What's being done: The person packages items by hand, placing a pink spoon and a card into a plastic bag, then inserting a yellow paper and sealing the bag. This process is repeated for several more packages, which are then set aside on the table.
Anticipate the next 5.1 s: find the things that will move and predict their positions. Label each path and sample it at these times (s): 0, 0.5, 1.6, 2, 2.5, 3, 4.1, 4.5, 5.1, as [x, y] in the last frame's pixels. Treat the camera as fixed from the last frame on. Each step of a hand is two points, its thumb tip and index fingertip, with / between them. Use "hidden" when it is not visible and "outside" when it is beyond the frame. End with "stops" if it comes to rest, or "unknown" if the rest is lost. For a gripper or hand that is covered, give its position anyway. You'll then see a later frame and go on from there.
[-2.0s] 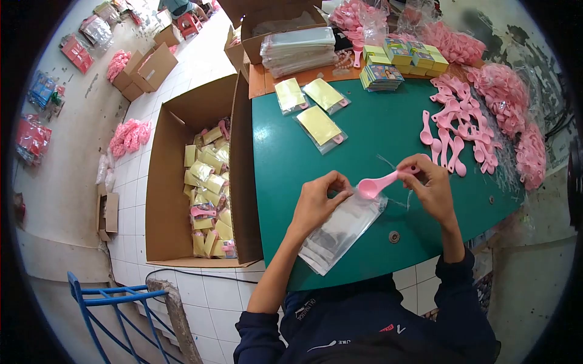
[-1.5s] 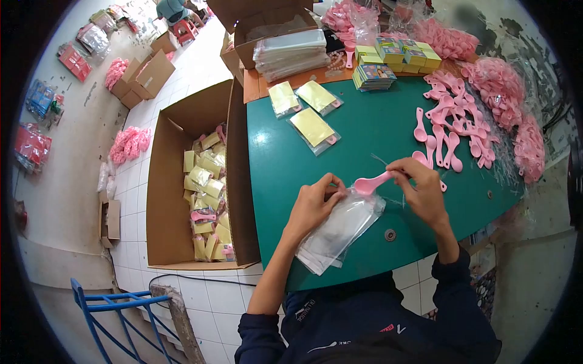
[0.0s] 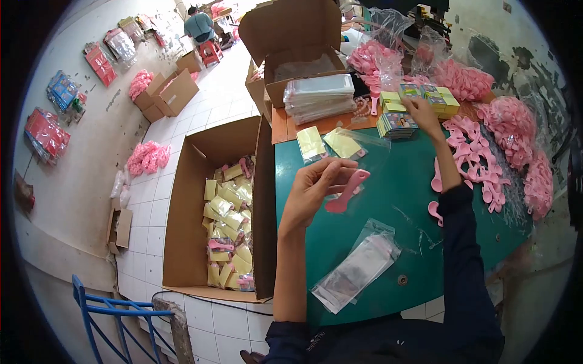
pink plastic spoon: [347, 192] [335, 205] [361, 190] [353, 229] hidden hidden hidden hidden [356, 246]
clear plastic bag: [353, 173] [344, 191] [364, 181] [344, 217] [342, 218] [336, 237] [340, 234] stops
picture card with yellow back: [399, 118] [385, 123] [359, 172] [342, 207] [341, 208] [335, 232] [339, 230] [339, 230] [338, 225]
left hand: [337, 161]/[352, 165] [339, 172]/[348, 179] [344, 193]/[333, 152] [340, 246]/[330, 227] [310, 263]/[305, 242] [333, 254]/[328, 234] [342, 259]/[330, 231] [341, 255]/[326, 227] [341, 253]/[350, 252]
right hand: [400, 100]/[400, 113] [403, 126]/[399, 114] [382, 180]/[386, 178] [362, 255]/[354, 239] [341, 258]/[341, 250] [341, 273]/[342, 267] [355, 279]/[354, 268] [351, 276]/[348, 268] [484, 161]/[488, 149]

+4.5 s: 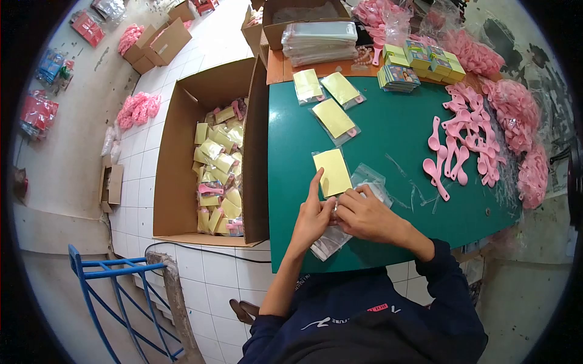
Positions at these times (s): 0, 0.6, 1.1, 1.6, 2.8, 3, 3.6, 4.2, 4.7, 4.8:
pink plastic spoon: hidden [348, 192] [346, 212] [350, 209] [333, 91] stops
pink plastic spoon: [435, 178] [435, 178] [435, 178] [435, 178] [433, 179] [446, 169] [390, 179] [389, 175] [388, 174] [383, 178]
clear plastic bag: [333, 176] [332, 174] [336, 192] [333, 190] [320, 79] stops
clear plastic bag: hidden hidden hidden hidden [355, 210] [349, 191] [359, 199] [352, 203] [352, 200] [356, 198]
picture card with yellow back: [332, 172] [331, 168] [335, 186] [331, 186] [319, 76] stops
left hand: [333, 199]/[319, 169] [333, 197]/[343, 197] [327, 227]/[326, 210] [330, 213]/[324, 210] [355, 191]/[352, 179] [353, 184]/[346, 168] [361, 196]/[358, 165] [360, 196]/[360, 170] [361, 190]/[361, 166] [368, 185]/[370, 163]
right hand: [342, 222]/[340, 213] [485, 132]/[491, 121] [354, 222]/[355, 214] [354, 201]/[358, 202] [442, 192]/[446, 185] [456, 179]/[458, 173] [407, 164]/[413, 156] [408, 165]/[418, 155] [404, 166]/[414, 153] [397, 166]/[405, 152]

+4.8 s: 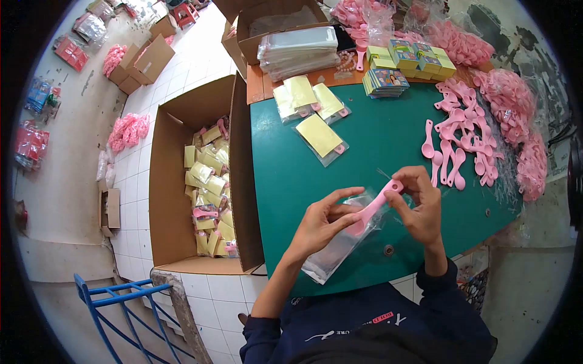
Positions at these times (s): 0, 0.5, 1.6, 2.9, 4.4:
pink plastic spoon: [373, 208] [352, 201] [338, 229] [341, 210] [343, 222]
clear plastic bag: [346, 227] [349, 202] [337, 223] [335, 191] [332, 202]
picture card with yellow back: hidden [389, 67] [347, 209] [331, 184] [330, 195]
left hand: [358, 213]/[358, 188] [343, 191]/[357, 194] [343, 208]/[350, 188] [323, 241]/[310, 213] [326, 236]/[332, 220]
right hand: [387, 193]/[396, 177] [397, 142]/[376, 146] [366, 209]/[360, 199] [345, 253]/[342, 237] [447, 188]/[440, 172]

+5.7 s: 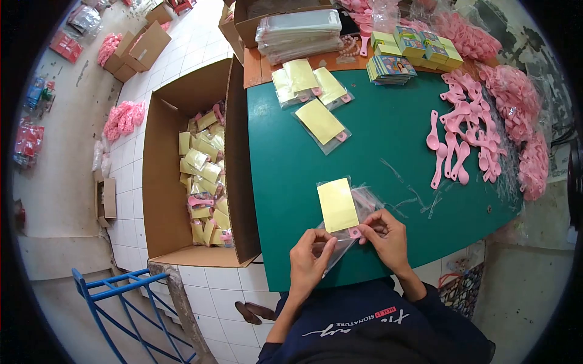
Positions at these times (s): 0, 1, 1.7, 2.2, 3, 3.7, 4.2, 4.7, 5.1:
pink plastic spoon: [354, 233] [318, 97] stops
pink plastic spoon: [439, 164] [439, 164] [375, 214] [385, 201] [379, 208] [342, 214] [327, 214] [334, 230] [336, 230]
clear plastic bag: [339, 209] [310, 79] stops
clear plastic bag: hidden [341, 232] [337, 226] [344, 228] [343, 229] [337, 214] [324, 200] [338, 225] [338, 227]
picture card with yellow back: [338, 205] [309, 75] stops
picture card with yellow back: [394, 66] [394, 66] [394, 66] [394, 66] [394, 66] [394, 66] [387, 66] [373, 200] [375, 203]
left hand: [334, 240]/[327, 237] [334, 195]/[326, 173] [331, 214]/[328, 207] [347, 222]/[344, 205] [353, 222]/[353, 203] [322, 207]/[340, 212] [320, 190]/[338, 191] [336, 206]/[343, 210] [340, 207]/[343, 209]
right hand: [361, 226]/[365, 224] [439, 175]/[446, 164] [402, 205]/[402, 200] [415, 187]/[412, 182] [406, 187]/[410, 175] [407, 57]/[412, 64] [399, 65]/[398, 60] [395, 182]/[392, 170] [398, 187]/[395, 174]

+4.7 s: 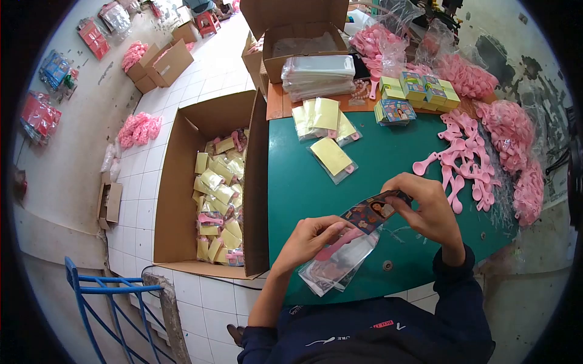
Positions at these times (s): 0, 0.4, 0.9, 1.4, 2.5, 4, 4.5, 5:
pink plastic spoon: [340, 243] [341, 243] [361, 247] [364, 234] hidden [353, 251] [356, 251] [346, 196]
clear plastic bag: [343, 238] [344, 240] [357, 239] [364, 226] [333, 218] [340, 230] [340, 230] [321, 123]
picture card with yellow back: [373, 211] [375, 214] [364, 231] [357, 222] [333, 210] [339, 224] [339, 225] [321, 121]
left hand: [343, 222]/[348, 228] [346, 223]/[348, 227] [362, 235]/[355, 201] [341, 238]/[335, 202] [326, 257]/[318, 229] [335, 260]/[330, 256] [333, 254]/[328, 244] [329, 185]/[318, 161]
right hand: [391, 200]/[388, 190] [393, 205]/[391, 194] [375, 235]/[379, 229] [375, 226]/[377, 220] [336, 264]/[335, 255] [358, 248]/[359, 248] [359, 242]/[361, 237] [402, 169]/[398, 150]

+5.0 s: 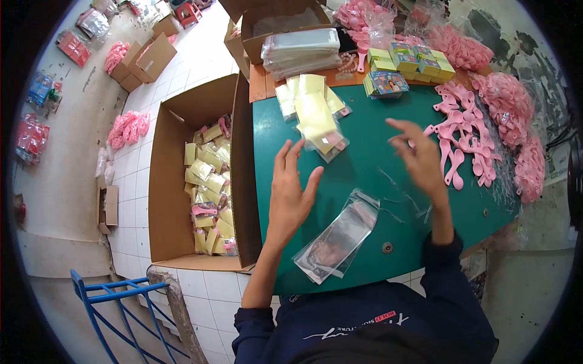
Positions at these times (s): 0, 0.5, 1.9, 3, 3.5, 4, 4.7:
pink plastic spoon: [337, 174] [319, 114] stops
pink plastic spoon: [428, 131] [407, 151] [364, 200] [375, 197] [385, 180] [386, 186] [352, 175]
clear plastic bag: [339, 237] [343, 235] [317, 213] [331, 222] [333, 211] [340, 216] [349, 182]
left hand: [316, 166]/[302, 141] [351, 219]/[349, 202] [315, 216]/[313, 204] [348, 213]/[349, 187] [343, 200]/[348, 199] [347, 204]/[351, 204] [341, 182]/[352, 181]
right hand: [397, 144]/[391, 123] [413, 164]/[410, 155] [384, 191]/[383, 188] [397, 182]/[403, 161] [412, 168]/[421, 152] [409, 171]/[417, 158] [374, 178]/[364, 150]

